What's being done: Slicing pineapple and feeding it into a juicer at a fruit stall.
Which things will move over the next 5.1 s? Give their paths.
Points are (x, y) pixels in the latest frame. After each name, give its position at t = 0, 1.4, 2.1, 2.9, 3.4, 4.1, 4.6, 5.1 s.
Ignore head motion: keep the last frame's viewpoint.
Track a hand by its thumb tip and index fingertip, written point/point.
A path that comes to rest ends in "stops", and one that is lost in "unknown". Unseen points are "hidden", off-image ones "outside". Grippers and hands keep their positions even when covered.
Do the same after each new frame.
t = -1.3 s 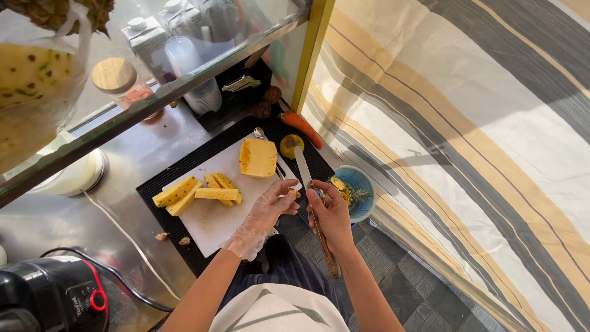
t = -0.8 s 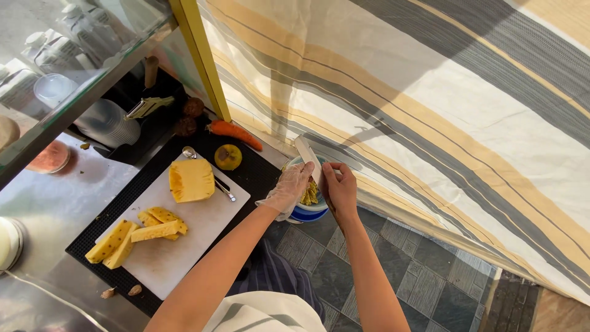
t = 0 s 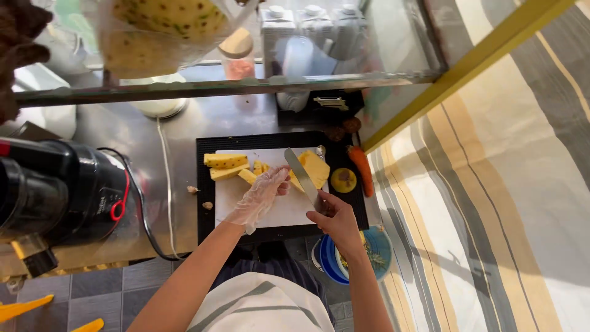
wooden-handled knife: (311, 189) (238, 201) (234, 209) (241, 217) (234, 220) (227, 218) (230, 225) (247, 229)
small ginger knob: (192, 189) (209, 175) hidden hidden hidden hidden (218, 183) (278, 202)
left hand: (284, 171)/(291, 170) (206, 180)/(209, 170) (223, 189)/(225, 181) (231, 194)/(232, 186) (221, 192)/(219, 183) (221, 195)/(225, 182) (216, 194)/(223, 182) (234, 204)/(242, 193)
right hand: (308, 214)/(316, 192) (222, 195)/(224, 174) (215, 202)/(224, 181) (229, 197)/(233, 186) (218, 208)/(226, 181) (211, 211)/(221, 185) (213, 217)/(226, 186) (235, 217)/(242, 196)

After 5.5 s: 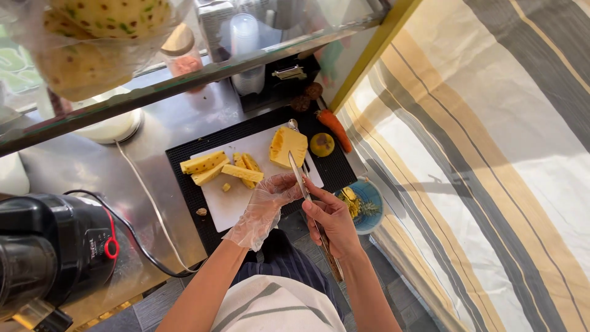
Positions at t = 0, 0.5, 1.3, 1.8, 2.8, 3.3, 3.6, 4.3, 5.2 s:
wooden-handled knife: (315, 217) (385, 204) (397, 192) (395, 193) (399, 188) (403, 191) (399, 192) stops
small ginger knob: (321, 175) (377, 173) (392, 163) (387, 163) (394, 157) (393, 161) (388, 165) (390, 163) (393, 161)
left hand: (300, 189)/(304, 180) (372, 173)/(378, 168) (384, 164)/(389, 161) (388, 165)/(387, 163) (392, 161)/(394, 156) (392, 162)/(394, 161) (388, 165)/(387, 163) (392, 166)/(388, 164) (388, 159)/(390, 158)
right hand: (306, 203)/(304, 181) (392, 188)/(384, 171) (406, 171)/(397, 160) (397, 174)/(398, 162) (402, 171)/(402, 156) (410, 172)/(401, 160) (399, 174)/(400, 161) (398, 174)/(399, 160) (408, 171)/(395, 165)

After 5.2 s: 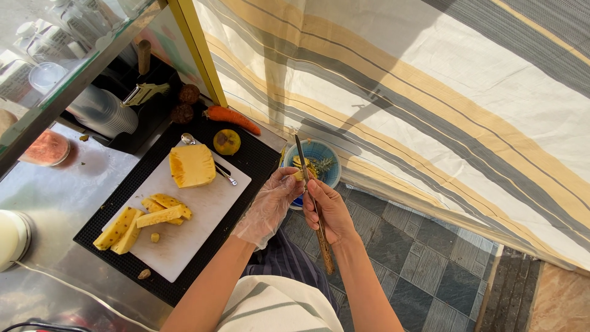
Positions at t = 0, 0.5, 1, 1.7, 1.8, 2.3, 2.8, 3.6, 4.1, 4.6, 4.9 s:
wooden-handled knife: (313, 205) (313, 202) (324, 210) (326, 208) (326, 207) (326, 199) (323, 201) (320, 202) stops
small ginger knob: (299, 175) (299, 172) (307, 173) (313, 173) (314, 173) (310, 171) (311, 171) (310, 174) (309, 171) (303, 172) (303, 175)
left hand: (292, 178)/(295, 173) (298, 174)/(296, 171) (308, 178)/(305, 175) (313, 177)/(312, 173) (312, 179)/(311, 175) (304, 170)/(313, 167) (311, 171)/(314, 170) (310, 178)/(309, 170) (307, 174)/(312, 169) stops
right hand: (315, 182)/(302, 179) (305, 188)/(304, 166) (316, 196)/(315, 173) (322, 183)/(315, 171) (322, 182)/(315, 172) (331, 175)/(319, 186) (318, 186)/(314, 172) (313, 190)/(315, 171) (311, 186)/(313, 170) (307, 188)/(318, 162) (307, 186)/(311, 170)

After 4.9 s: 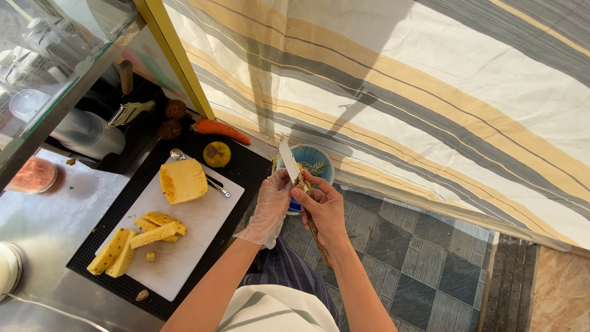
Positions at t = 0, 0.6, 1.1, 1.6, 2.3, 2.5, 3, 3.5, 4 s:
wooden-handled knife: (306, 205) (331, 194) (309, 206) (308, 204) (310, 209) (309, 213) (309, 212) (308, 215) (313, 223)
left hand: (297, 177)/(299, 174) (292, 177)/(298, 168) (291, 177)/(292, 170) (296, 178)/(297, 174) (292, 176)/(294, 175) (290, 177)/(292, 177) (288, 181)/(292, 180) (287, 186)/(292, 188) (299, 187)/(300, 185)
right hand: (295, 191)/(300, 174) (329, 165)/(319, 174) (296, 197)/(300, 173) (299, 194)/(300, 177) (301, 198)/(299, 175) (299, 202)/(299, 177) (298, 201)/(295, 178) (299, 206)/(292, 186) (306, 191)/(299, 186)

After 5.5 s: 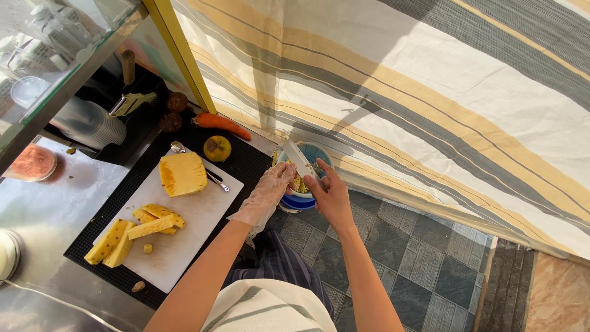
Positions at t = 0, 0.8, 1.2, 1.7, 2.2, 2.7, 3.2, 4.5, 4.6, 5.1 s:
wooden-handled knife: (313, 182) (311, 190) (295, 197) (199, 250) (164, 286) stops
wide pineapple wedge: (118, 247) (118, 247) (118, 247) (118, 247) (118, 247) (118, 247) (118, 247) outside outside outside
narrow pineapple slice: (151, 227) (151, 227) (151, 227) (151, 227) (119, 314) outside outside stops
left hand: (294, 164)/(296, 172) (294, 174)/(295, 185) (272, 182)/(276, 194) (148, 277)/(149, 263) outside/(109, 322) (157, 316)/(145, 310) outside outside outside outside
right hand: (305, 178)/(318, 160) (322, 156)/(332, 160) (298, 188)/(304, 174) (214, 266)/(196, 239) (134, 295)/(140, 287) (150, 304)/(132, 286) (114, 297)/(80, 295) outside outside outside

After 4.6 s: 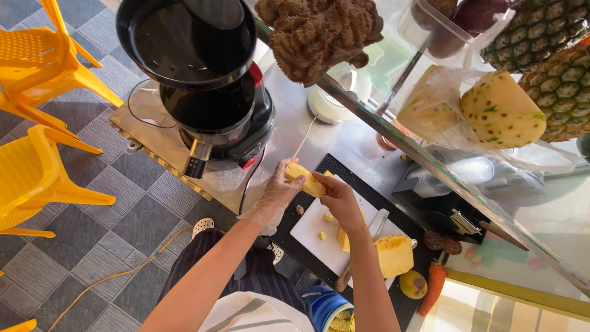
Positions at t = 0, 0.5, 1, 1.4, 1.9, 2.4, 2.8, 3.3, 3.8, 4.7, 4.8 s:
wide pineapple wedge: (305, 180) (264, 153) (209, 92) outside outside (236, 36) hidden hidden hidden hidden hidden
black juicer pusher: (214, 14) (214, 14) (214, 14) (214, 14) outside outside outside outside outside outside outside
left hand: (305, 177)/(297, 160) (247, 153)/(251, 113) (142, 84)/outside outside outside (213, 3)/outside (218, 24)/(217, 17) (195, 168)/(188, 171) (299, 214)/(297, 213) (328, 234)/(332, 231) (326, 233)/(332, 229)
right hand: (321, 201)/(314, 174) (255, 169)/(259, 160) (249, 166)/(262, 159) (302, 65)/(309, 59) outside outside outside outside outside outside outside

